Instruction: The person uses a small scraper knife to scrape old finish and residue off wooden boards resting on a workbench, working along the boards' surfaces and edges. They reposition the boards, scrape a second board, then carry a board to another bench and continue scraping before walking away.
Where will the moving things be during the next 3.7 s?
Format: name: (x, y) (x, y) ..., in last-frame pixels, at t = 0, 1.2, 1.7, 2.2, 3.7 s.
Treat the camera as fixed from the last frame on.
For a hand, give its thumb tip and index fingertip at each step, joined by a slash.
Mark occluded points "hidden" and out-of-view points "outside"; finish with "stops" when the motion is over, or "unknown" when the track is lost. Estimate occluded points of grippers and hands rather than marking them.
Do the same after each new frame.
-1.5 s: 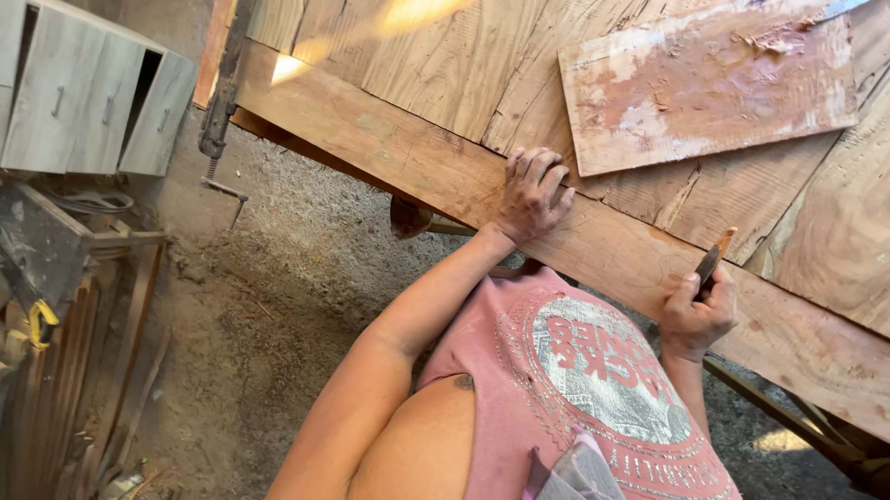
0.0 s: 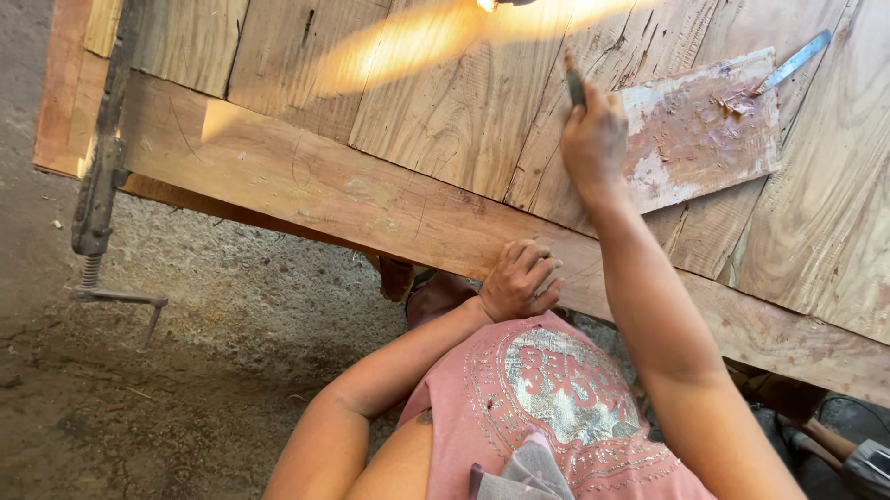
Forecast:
small black-handled scraper knife: (574, 83) (606, 247) (641, 233) (757, 39) outside
wide chisel with brown handle: (509, 3) outside outside stops
left hand: (557, 283)/(556, 263) outside (534, 172)/(528, 143) (526, 54)/(503, 46) (528, 58)/(503, 53)
right hand: (576, 104)/(580, 79) (605, 260)/(615, 239) (641, 255)/(655, 231) (762, 72)/(764, 54) outside

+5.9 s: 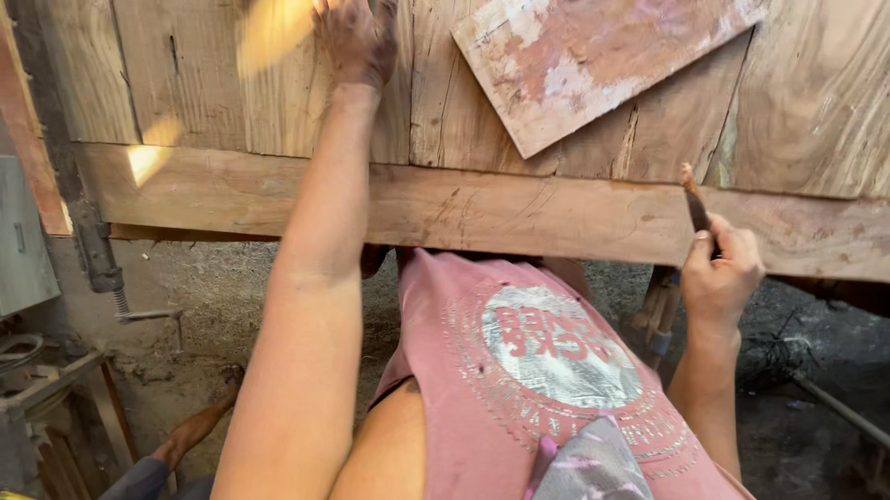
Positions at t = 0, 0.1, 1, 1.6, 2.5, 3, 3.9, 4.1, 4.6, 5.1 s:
small black-handled scraper knife: (697, 208) (667, 231) (470, 151) (568, 210) (630, 170) (625, 177) stops
right hand: (705, 233)/(707, 219) (676, 254)/(679, 242) (496, 179)/(488, 166) (578, 233)/(581, 220) (641, 187)/(641, 186) (635, 193)/(636, 187) (635, 192)/(638, 185) stops

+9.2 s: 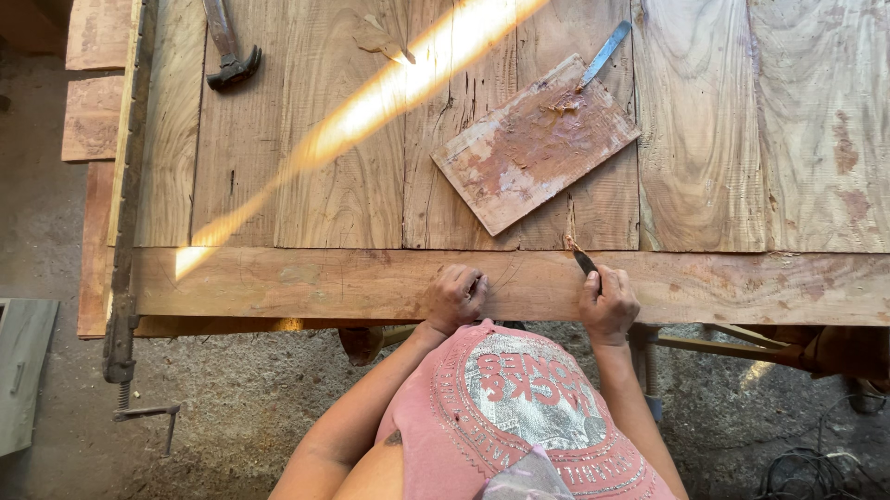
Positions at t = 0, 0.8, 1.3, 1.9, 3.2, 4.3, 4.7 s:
small black-handled scraper knife: (583, 260) (582, 263) (582, 265) (600, 267) (589, 262) (637, 275) (632, 271)
right hand: (595, 273)/(598, 267) (593, 274)/(597, 268) (594, 275)/(597, 271) (607, 286)/(606, 276) (613, 273)/(594, 263) (651, 279)/(654, 280) (653, 280)/(635, 272)

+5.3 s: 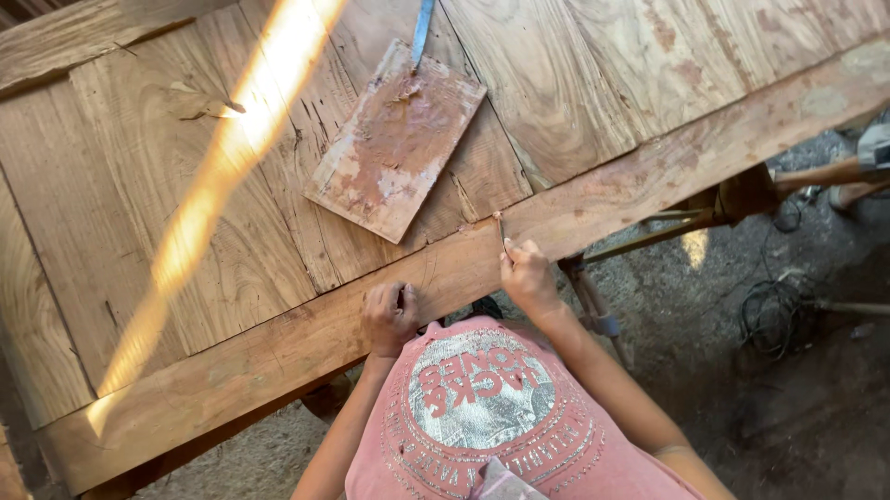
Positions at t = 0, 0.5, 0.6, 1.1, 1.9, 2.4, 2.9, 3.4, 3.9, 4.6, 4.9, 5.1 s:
small black-handled scraper knife: (503, 240) (525, 251) (524, 230) (498, 248) (497, 253) (542, 209) (539, 204) (535, 200) (538, 198) (553, 225) (517, 232) (518, 238)
right hand: (508, 253)/(509, 244) (511, 251)/(512, 240) (517, 246)/(521, 237) (514, 258)/(510, 245) (506, 270)/(496, 254) (562, 213)/(543, 205) (566, 204)/(541, 203) (566, 195)/(539, 198) (562, 192)/(544, 195) (560, 242)/(563, 232) (514, 255)/(520, 230) (524, 252)/(520, 230)

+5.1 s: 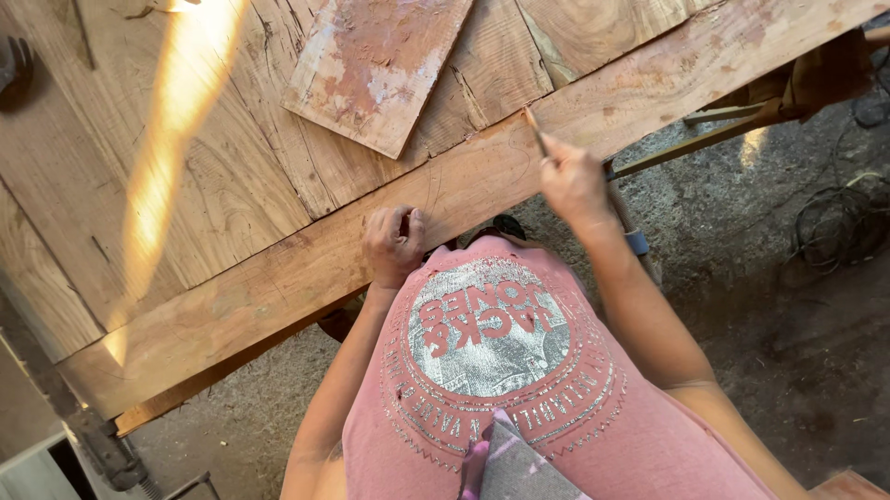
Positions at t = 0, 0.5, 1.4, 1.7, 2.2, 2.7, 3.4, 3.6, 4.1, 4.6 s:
small black-handled scraper knife: (540, 140) (544, 130) (695, 92) (662, 147) (693, 124) (700, 162) (698, 142) (657, 146) (575, 89) (575, 80)
left hand: (416, 211)/(412, 214) (417, 211)/(414, 213) (415, 199)/(408, 207) (439, 189)/(432, 195) (456, 187)/(451, 189) (463, 195)/(459, 196) (467, 191)/(461, 195) stops
right hand: (546, 157)/(543, 130) (546, 153)/(545, 130) (683, 121)/(701, 87) (651, 169)/(666, 138) (698, 123)/(690, 133) (696, 182)/(696, 181) (704, 165)/(706, 143) (674, 158)/(674, 141) (601, 91)/(581, 85) (610, 72)/(579, 69)

